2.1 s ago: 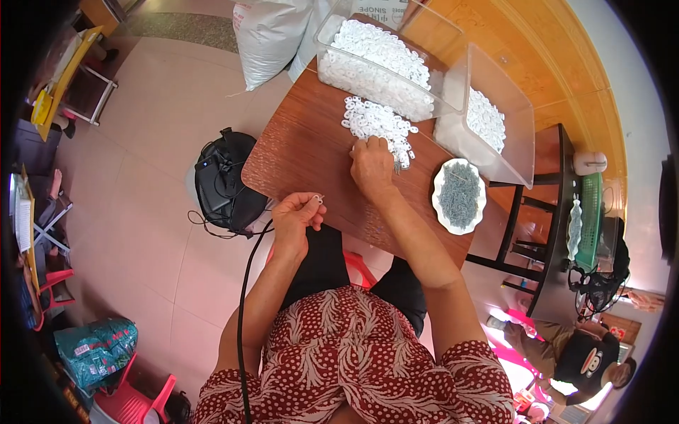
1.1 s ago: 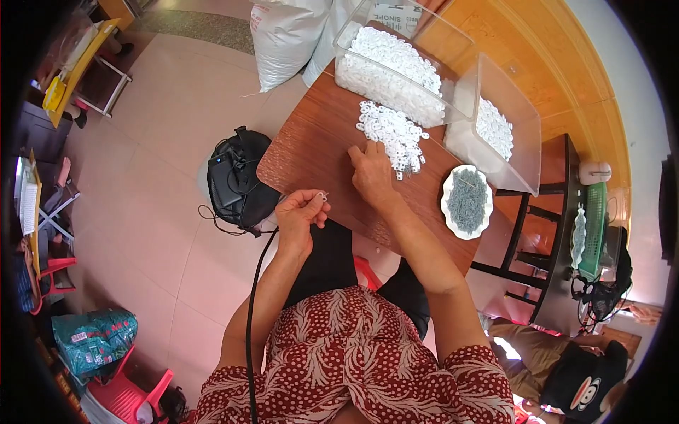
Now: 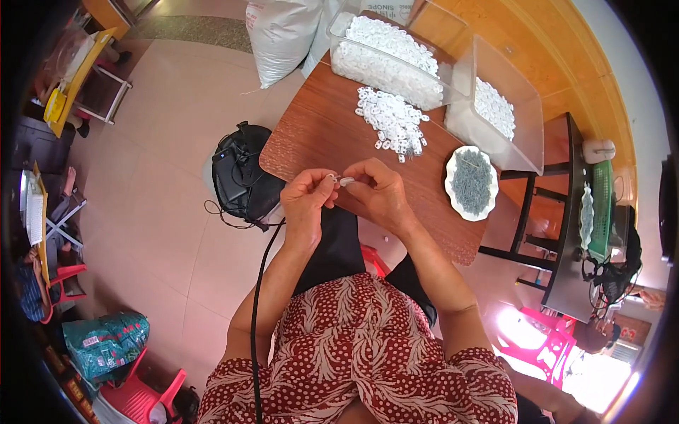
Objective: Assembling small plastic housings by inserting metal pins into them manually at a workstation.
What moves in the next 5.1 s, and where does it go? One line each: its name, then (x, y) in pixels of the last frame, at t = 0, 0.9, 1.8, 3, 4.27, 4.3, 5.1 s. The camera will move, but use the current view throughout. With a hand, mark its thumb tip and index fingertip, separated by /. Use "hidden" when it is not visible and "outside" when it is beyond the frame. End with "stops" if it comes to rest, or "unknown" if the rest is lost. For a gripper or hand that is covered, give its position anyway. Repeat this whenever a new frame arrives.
small white plastic housing with pin: (333, 177) (357, 196) (348, 194) (336, 188) (320, 184) (320, 184) (294, 182)
small white plastic housing half: (346, 181) (372, 195) (360, 186) (338, 187) (320, 184) (320, 184) (293, 181)
left hand: (330, 176)/(334, 175) (354, 196)/(357, 194) (347, 193)/(349, 191) (334, 189)/(337, 187) (314, 185)/(317, 174) (314, 185)/(316, 173) (284, 186)/(287, 169)
right hand: (350, 184)/(350, 176) (376, 192)/(370, 186) (365, 181)/(362, 179) (344, 189)/(339, 181) (326, 193)/(323, 174) (326, 193)/(323, 174) (299, 190)/(297, 171)

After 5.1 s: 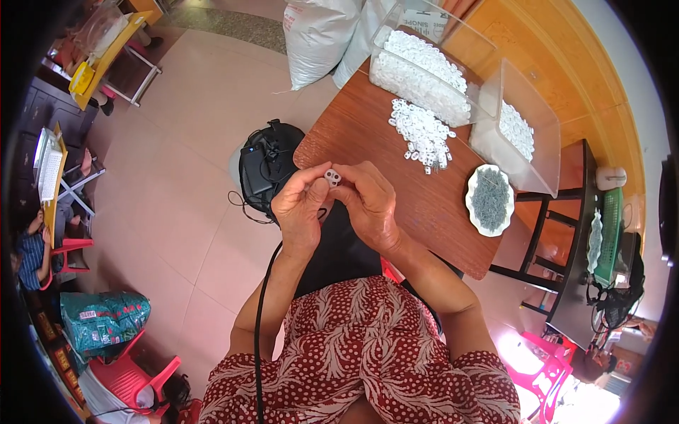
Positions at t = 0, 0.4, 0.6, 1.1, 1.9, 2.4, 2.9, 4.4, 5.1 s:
small white plastic housing with pin: (332, 178) (327, 183) (330, 189) (344, 198) (433, 191) hidden hidden hidden hidden
small white plastic housing half: (332, 177) (327, 182) (330, 188) (345, 197) (433, 191) hidden hidden hidden hidden
small white plastic housing half: hidden hidden hidden hidden hidden hidden (418, 175) hidden (397, 188)
left hand: (323, 180)/(326, 165) (316, 182)/(322, 172) (319, 188)/(324, 178) (335, 197)/(339, 188) (390, 182)/(393, 179) (406, 162)/(407, 154) (408, 179)/(419, 172) (407, 175)/(409, 169) (398, 186)/(399, 184)
right hand: (336, 186)/(337, 168) (333, 190)/(335, 171) (332, 198)/(339, 177) (344, 203)/(353, 185) (439, 195)/(439, 194) (512, 159)/(516, 153) (446, 185)/(447, 180) (421, 184)/(425, 182) (408, 194)/(408, 187)

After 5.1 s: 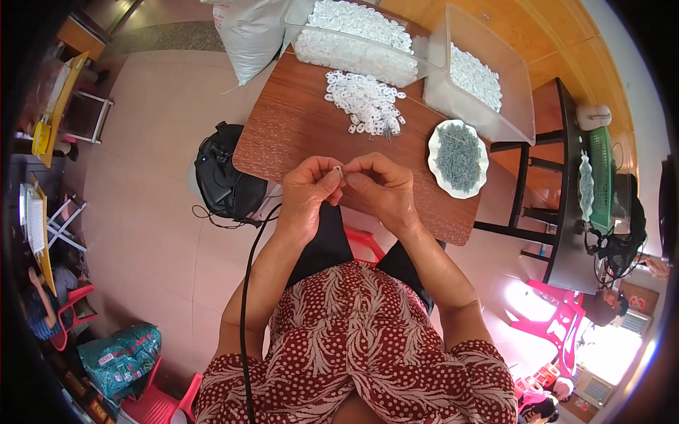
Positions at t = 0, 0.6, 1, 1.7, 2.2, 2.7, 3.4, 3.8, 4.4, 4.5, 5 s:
small white plastic housing half: (337, 172) (332, 184) (328, 190) (327, 192) (319, 181) (317, 181) (316, 178) (315, 173) (320, 177) (321, 178) (323, 173)
thin metal pin: hidden (341, 187) (336, 190) (330, 191) (327, 185) (324, 181) (322, 178) (321, 173) (326, 178) (326, 179) (330, 174)
left hand: (338, 170)/(340, 166) (333, 186)/(334, 177) (328, 189)/(330, 188) (328, 193)/(331, 191) (318, 182)/(323, 181) (316, 180)/(322, 180) (314, 176)/(318, 176) (312, 173)/(317, 173) (317, 176)/(322, 176) (318, 177)/(323, 177) (321, 173)/(326, 172)
right hand: (352, 176)/(350, 168) (348, 190)/(348, 177) (341, 193)/(343, 182) (334, 193)/(336, 184) (331, 182)/(331, 176) (368, 124)/(378, 126) (366, 123)/(374, 125) (380, 118)/(382, 116) (371, 150)/(374, 143) (370, 149)/(374, 144) (366, 149)/(363, 147)

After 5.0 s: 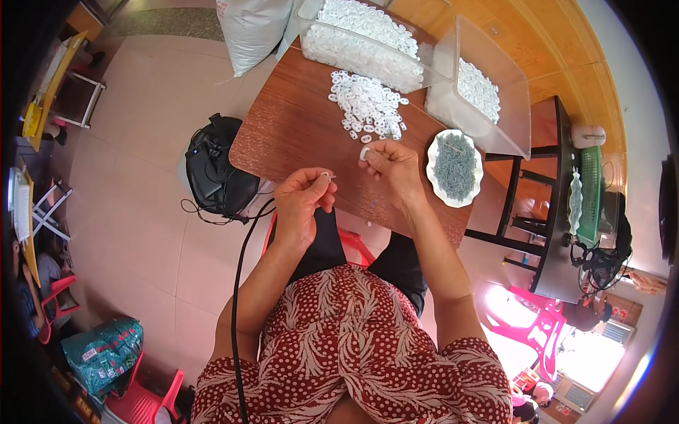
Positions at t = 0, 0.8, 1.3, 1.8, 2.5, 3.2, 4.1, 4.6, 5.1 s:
small white plastic housing half: (326, 175) (320, 179) (318, 180) (317, 185) (320, 187) (322, 183) (319, 189) (317, 187) (313, 191)
thin metal pin: (332, 176) (327, 180) (324, 182) (325, 187) (324, 187) hidden hidden hidden hidden
small white plastic housing half: (364, 154) (340, 178) (334, 183) (335, 180) (330, 179) (323, 181) (320, 187) (318, 185) (313, 190)
left hand: (324, 174)/(329, 174) (319, 180)/(323, 180) (317, 181)/(322, 182) (317, 186)/(319, 183) (318, 188)/(318, 188) (319, 185)/(318, 185) (315, 187)/(314, 177) (313, 190)/(312, 177) (308, 193)/(306, 180)
right hand: (368, 152)/(365, 150) (346, 181)/(343, 172) (341, 188)/(339, 180) (343, 182)/(339, 175) (338, 183)/(336, 174) (330, 185)/(328, 179) (325, 197)/(325, 180) (322, 197)/(322, 178) (318, 203)/(317, 183)

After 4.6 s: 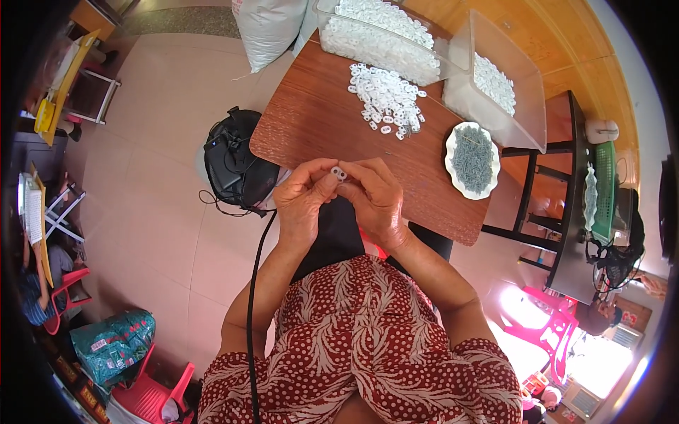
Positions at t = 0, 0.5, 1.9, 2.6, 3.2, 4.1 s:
small white plastic housing half: (337, 174) (333, 178) (323, 179) (321, 178) (321, 180) (321, 188)
small white plastic housing half: (338, 173) (333, 177) (323, 177) (321, 177) (321, 179) (321, 187)
left hand: (333, 177)/(332, 164) (329, 180)/(327, 167) (320, 184)/(318, 168) (312, 180)/(316, 166) (312, 183)/(316, 170) (310, 188)/(316, 178)
right hand: (342, 185)/(342, 166) (338, 190)/(338, 169) (330, 185)/(330, 165) (324, 188)/(328, 170) (324, 189)/(328, 168) (322, 192)/(328, 174)

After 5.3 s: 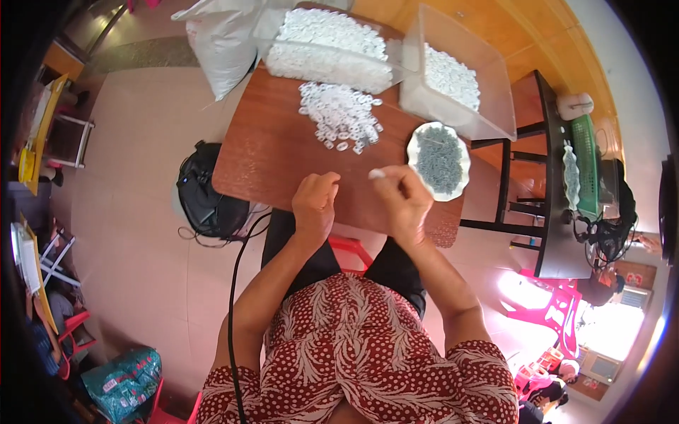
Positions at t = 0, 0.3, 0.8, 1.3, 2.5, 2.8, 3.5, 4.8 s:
small white plastic housing half: (329, 144) (329, 144) (329, 144) hidden hidden hidden (309, 196) (298, 211)
left hand: (335, 187)/(333, 175) (340, 177)/(344, 167) (317, 154)/(318, 145) (338, 153)/(342, 144) (314, 158)/(315, 156) (326, 177)/(323, 176) (313, 193)/(311, 183) (302, 212)/(302, 208)
right hand: (378, 180)/(382, 176) (466, 109)/(469, 105) (356, 176)/(358, 167) (349, 176)/(351, 173) (361, 188)/(361, 181) (352, 191)/(350, 185) (321, 200)/(320, 193) (313, 212)/(313, 199)

